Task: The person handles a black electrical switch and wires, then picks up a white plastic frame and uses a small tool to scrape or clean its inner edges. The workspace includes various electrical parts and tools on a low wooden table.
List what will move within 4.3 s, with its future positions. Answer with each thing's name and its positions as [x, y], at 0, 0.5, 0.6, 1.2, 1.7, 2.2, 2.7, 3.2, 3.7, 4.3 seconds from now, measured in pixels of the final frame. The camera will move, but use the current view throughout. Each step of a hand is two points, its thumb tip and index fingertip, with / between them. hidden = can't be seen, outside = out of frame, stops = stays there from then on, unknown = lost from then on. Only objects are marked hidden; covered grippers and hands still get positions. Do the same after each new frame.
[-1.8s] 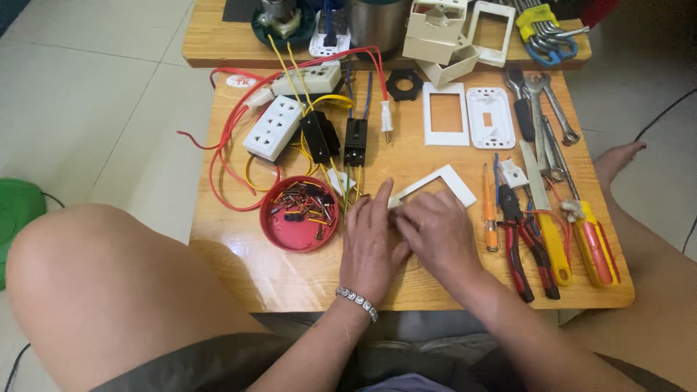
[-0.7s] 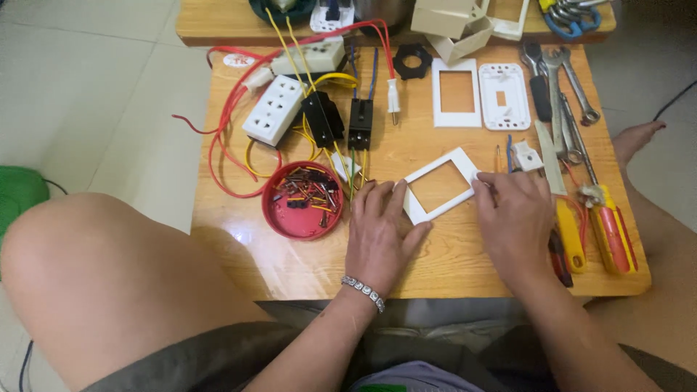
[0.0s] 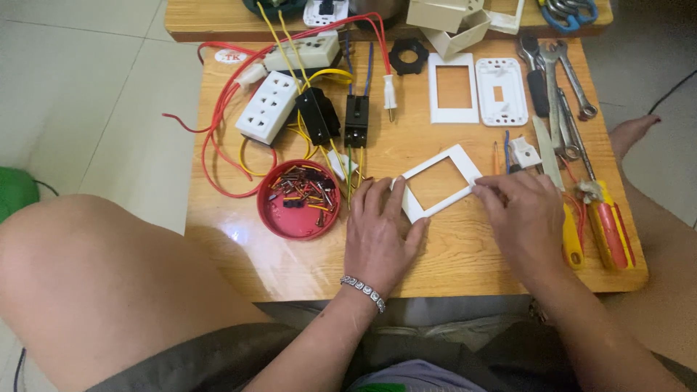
small white cleaning wad: [474, 187] [447, 199] [425, 206] [403, 186] hidden hidden hidden [463, 167] [422, 208] [444, 199]
left hand: [424, 224]/[401, 181] [423, 221]/[396, 171] [426, 221]/[392, 164] [425, 225]/[396, 167] [425, 225]/[398, 168] [426, 224]/[401, 172] [423, 223]/[401, 173] [426, 221]/[398, 175] stops
right hand: [478, 186]/[478, 183] [447, 194]/[452, 176] [425, 202]/[425, 188] [405, 191]/[402, 185] [409, 185]/[407, 180] [408, 180]/[408, 176] [405, 177]/[408, 170] [472, 166]/[466, 163] [429, 213]/[429, 208] [447, 207]/[448, 201]

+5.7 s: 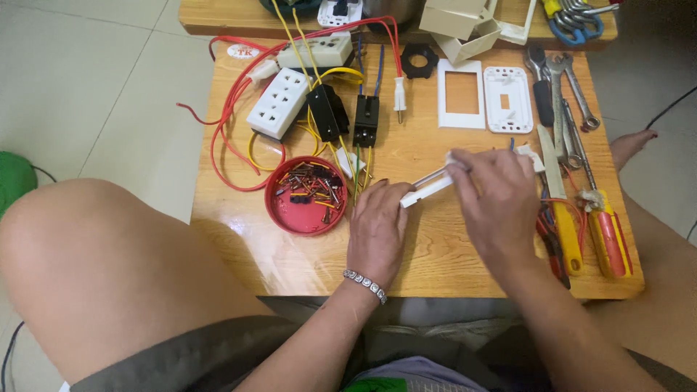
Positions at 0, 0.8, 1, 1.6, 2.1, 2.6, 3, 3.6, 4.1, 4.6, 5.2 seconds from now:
white plastic switch frame: [437, 183] [435, 185] [435, 187] [442, 197] [444, 203] [442, 201] [450, 197] [450, 198] [451, 201] [458, 199] [453, 196]
small white cleaning wad: [451, 161] [457, 167] [458, 169] [515, 142] [454, 169] [455, 172] [454, 172] [452, 172] [450, 172] [449, 169] [439, 173]
left hand: [403, 207]/[413, 190] [402, 207]/[413, 192] [404, 207]/[413, 194] [414, 200]/[403, 171] [448, 242]/[408, 166] [439, 234]/[412, 166] [427, 233]/[415, 175] [435, 236]/[414, 173] [454, 241]/[427, 175] stops
right hand: [453, 171]/[457, 157] [443, 176]/[445, 176] [467, 170]/[466, 171] [530, 129]/[524, 141] [450, 175]/[456, 160] [454, 183]/[460, 173] [412, 194]/[418, 191] [417, 193]/[421, 187] [444, 178]/[455, 174] [449, 174]/[456, 175] [445, 181]/[448, 177]

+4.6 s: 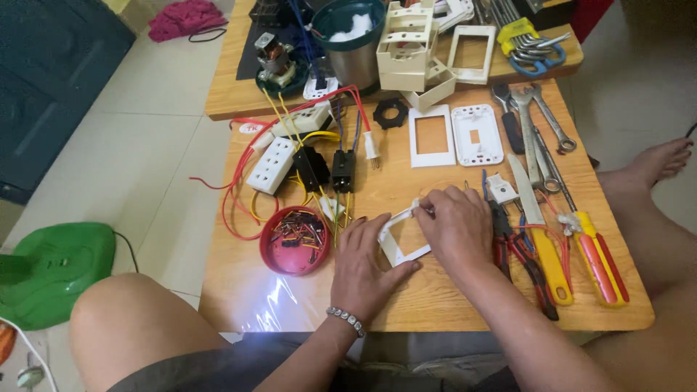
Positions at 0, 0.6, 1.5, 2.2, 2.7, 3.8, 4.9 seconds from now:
small white cleaning wad: [417, 205] [406, 209] [461, 192] [438, 221] [435, 202] [453, 223] [450, 229]
left hand: [418, 268]/[388, 213] [415, 267]/[387, 215] [412, 259]/[387, 216] [403, 259]/[387, 217] stops
right hand: [417, 209]/[424, 209] [411, 216]/[414, 212] [463, 193]/[474, 196] [444, 228]/[447, 223] [441, 214]/[440, 205] [449, 225]/[456, 220] [458, 230]/[454, 223]

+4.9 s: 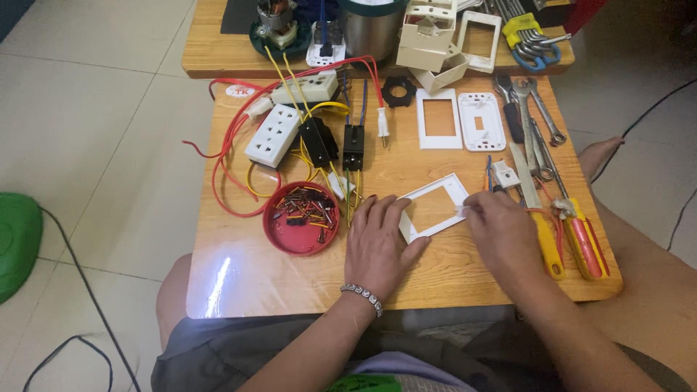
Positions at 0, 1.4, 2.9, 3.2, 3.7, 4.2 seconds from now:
small white cleaning wad: [463, 211] [408, 229] hidden hidden [418, 197] [437, 188]
right hand: [471, 213]/[466, 206] [414, 233]/[408, 223] [399, 213]/[406, 213] [410, 229]/[407, 227] [418, 199]/[420, 197] [444, 189]/[445, 187]

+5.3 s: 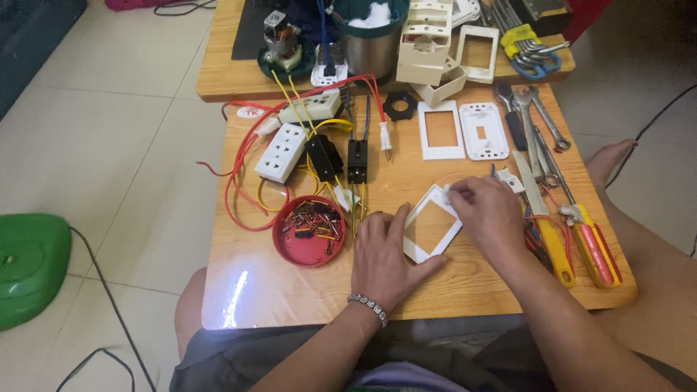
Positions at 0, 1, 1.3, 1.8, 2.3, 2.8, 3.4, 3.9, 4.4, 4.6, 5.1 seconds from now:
white plastic switch frame: [432, 224] [432, 225] [440, 240] [443, 242] [450, 245] stops
small white cleaning wad: [448, 191] [420, 206] [411, 211] [427, 212] [434, 207] [444, 198] [444, 194] [441, 197] [437, 210] [445, 212] [444, 212]
left hand: [445, 259]/[407, 207] [442, 261]/[408, 220] [429, 239]/[395, 203] [428, 240]/[406, 206] [434, 247]/[414, 213] stops
right hand: [451, 194]/[454, 192] [444, 206]/[448, 202] [422, 214]/[417, 209] [431, 224]/[431, 206] [435, 210]/[439, 211] [444, 201]/[450, 203] [448, 199]/[452, 197] [449, 202]/[446, 197] [438, 219]/[440, 214] [448, 215]/[450, 215] [439, 212]/[437, 208]

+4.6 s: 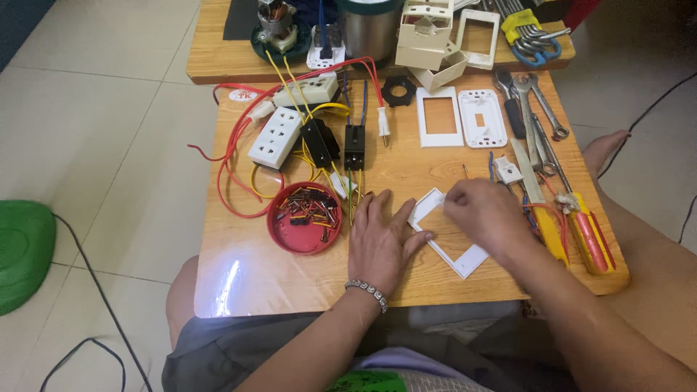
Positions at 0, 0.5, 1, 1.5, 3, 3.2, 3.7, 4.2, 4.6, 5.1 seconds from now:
white plastic switch frame: [450, 233] [449, 234] [455, 238] [448, 237] [433, 217] [432, 218] [437, 215] [437, 214] [438, 214] [432, 217]
small white cleaning wad: [442, 200] [442, 200] [441, 199] [424, 195] [450, 183] [445, 189] hidden hidden hidden hidden
left hand: [433, 235]/[413, 202] [433, 234]/[412, 202] [434, 236]/[415, 204] [436, 237]/[407, 190] [438, 254]/[404, 184] [435, 249]/[402, 185] [422, 246]/[399, 191] [424, 245]/[401, 192] [425, 245]/[402, 194] [431, 248]/[402, 197]
right hand: [445, 203]/[447, 203] [437, 200]/[435, 196] [447, 201]/[443, 195] [431, 196]/[425, 189] [450, 191]/[454, 175] [444, 193]/[447, 185] [406, 211]/[402, 205] [412, 210]/[408, 202] [407, 213]/[405, 205] [440, 198]/[441, 195]

